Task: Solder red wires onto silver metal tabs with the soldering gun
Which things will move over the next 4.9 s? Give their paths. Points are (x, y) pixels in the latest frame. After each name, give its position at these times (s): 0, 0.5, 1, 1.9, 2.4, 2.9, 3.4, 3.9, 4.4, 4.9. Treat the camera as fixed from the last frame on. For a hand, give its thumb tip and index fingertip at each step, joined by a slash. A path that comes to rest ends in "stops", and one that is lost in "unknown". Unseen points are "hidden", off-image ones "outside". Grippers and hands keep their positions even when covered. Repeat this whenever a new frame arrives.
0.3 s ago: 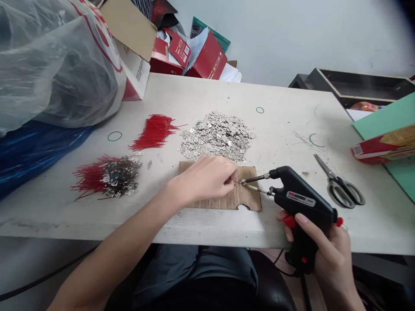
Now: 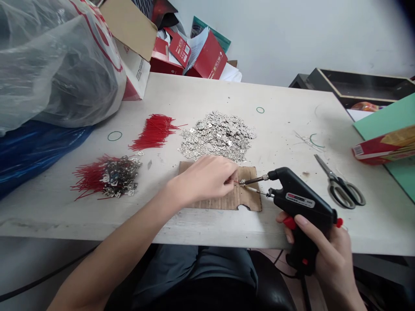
black soldering gun: (303, 208) (320, 208) (372, 196) (308, 123) (303, 124) (302, 124) (302, 123) (297, 123) stops
red wire with silver metal tab: (240, 182) (245, 175) (269, 161) (264, 162) (268, 171) (267, 175) (253, 173) (235, 179) stops
left hand: (225, 179)/(225, 184) (231, 175)/(229, 179) (257, 169)/(248, 172) (251, 164)/(244, 165) (252, 172)/(248, 170) (251, 175)/(249, 173) (243, 177)/(243, 175) (226, 178)/(231, 181) stops
right hand: (294, 212)/(284, 219) (315, 213)/(303, 215) (365, 196)/(347, 187) (305, 121)/(292, 127) (301, 120)/(288, 127) (300, 121)/(288, 127) (297, 122)/(285, 127) (294, 122)/(285, 126) (298, 122)/(290, 124) (298, 123)/(291, 124)

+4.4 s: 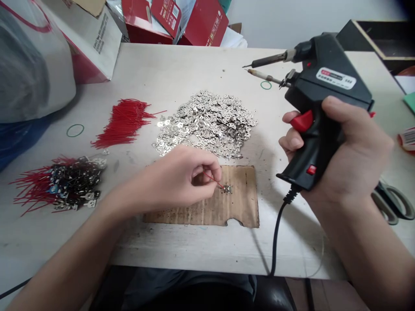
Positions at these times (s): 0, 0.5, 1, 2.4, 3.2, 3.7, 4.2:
black soldering gun: (326, 97) (325, 97) (324, 98) (322, 98) (320, 100) (318, 102) (316, 102)
right hand: (325, 98)/(311, 102) (324, 100)/(312, 102) (322, 101)/(310, 101) (321, 98)/(306, 99) (315, 98)/(302, 102) (313, 98)/(299, 105) (311, 99)/(297, 105)

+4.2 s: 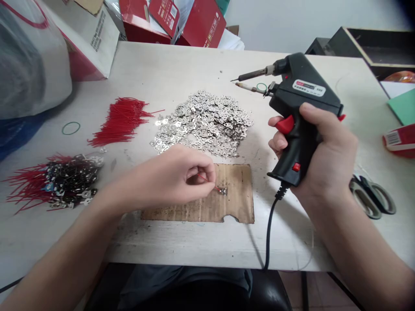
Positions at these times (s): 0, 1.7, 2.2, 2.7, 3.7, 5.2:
black soldering gun: (305, 105) hidden hidden (301, 114) (317, 106) (304, 109)
red wire with silver metal tab: (219, 189) (211, 220) (29, 189) hidden hidden hidden
left hand: (204, 186)/(206, 193) (184, 213)/(186, 213) outside/(12, 196) (6, 193)/(13, 184) (189, 146)/(194, 133) (176, 159)/(177, 116)

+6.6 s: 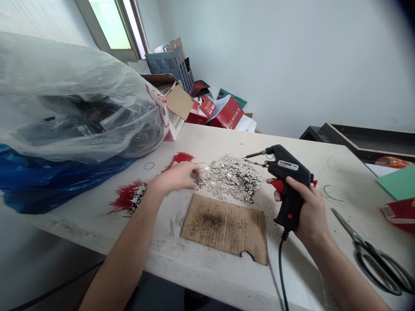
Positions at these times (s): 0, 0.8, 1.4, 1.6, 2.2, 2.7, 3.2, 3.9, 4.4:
left hand: (195, 187)/(198, 181) (199, 189)/(201, 182) (211, 182)/(213, 181) (214, 190)/(210, 174) (221, 186)/(219, 179) (225, 189)/(221, 182) (228, 189)/(221, 186) (227, 182)/(220, 182) (209, 189)/(207, 187)

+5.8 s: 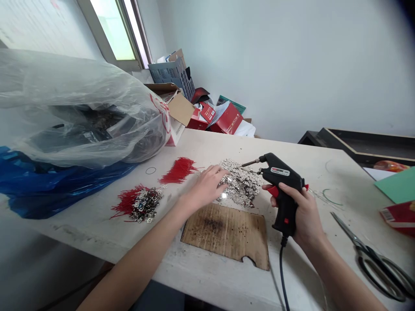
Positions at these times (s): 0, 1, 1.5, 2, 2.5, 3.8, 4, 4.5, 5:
silver metal tab: hidden (235, 193) (251, 228) (251, 231) (255, 231) (250, 241) (254, 242) (257, 232) (250, 233)
left hand: (226, 183)/(229, 177) (235, 194)/(236, 196) (249, 224)/(251, 231) (248, 229)/(250, 234) (251, 231)/(257, 232) (246, 241)/(247, 241) (251, 243)/(251, 245) (260, 236)/(255, 239) (254, 216)/(256, 217)

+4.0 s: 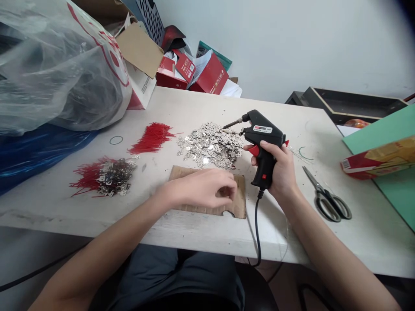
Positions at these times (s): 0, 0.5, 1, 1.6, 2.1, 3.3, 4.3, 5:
black soldering gun: (265, 140) (265, 140) (265, 140) (260, 146) (260, 148) (260, 148) (260, 148) (260, 144)
silver metal tab: (232, 200) (235, 191) (229, 192) stops
short red wire: hidden hidden hidden hidden hidden hidden (148, 147) (170, 139)
left hand: (229, 201)/(229, 203) (238, 194)/(233, 198) (233, 177)/(235, 178) (144, 133)/(148, 129) (145, 144)/(150, 139) (140, 155)/(145, 151) (141, 153)/(145, 154) (162, 146)/(165, 146)
right hand: (259, 140)/(255, 141) (259, 140)/(256, 142) (259, 141)/(255, 141) (253, 143)/(248, 149) (252, 143)/(247, 152) (256, 141)/(247, 151) (255, 142)/(247, 150) (254, 141)/(251, 144)

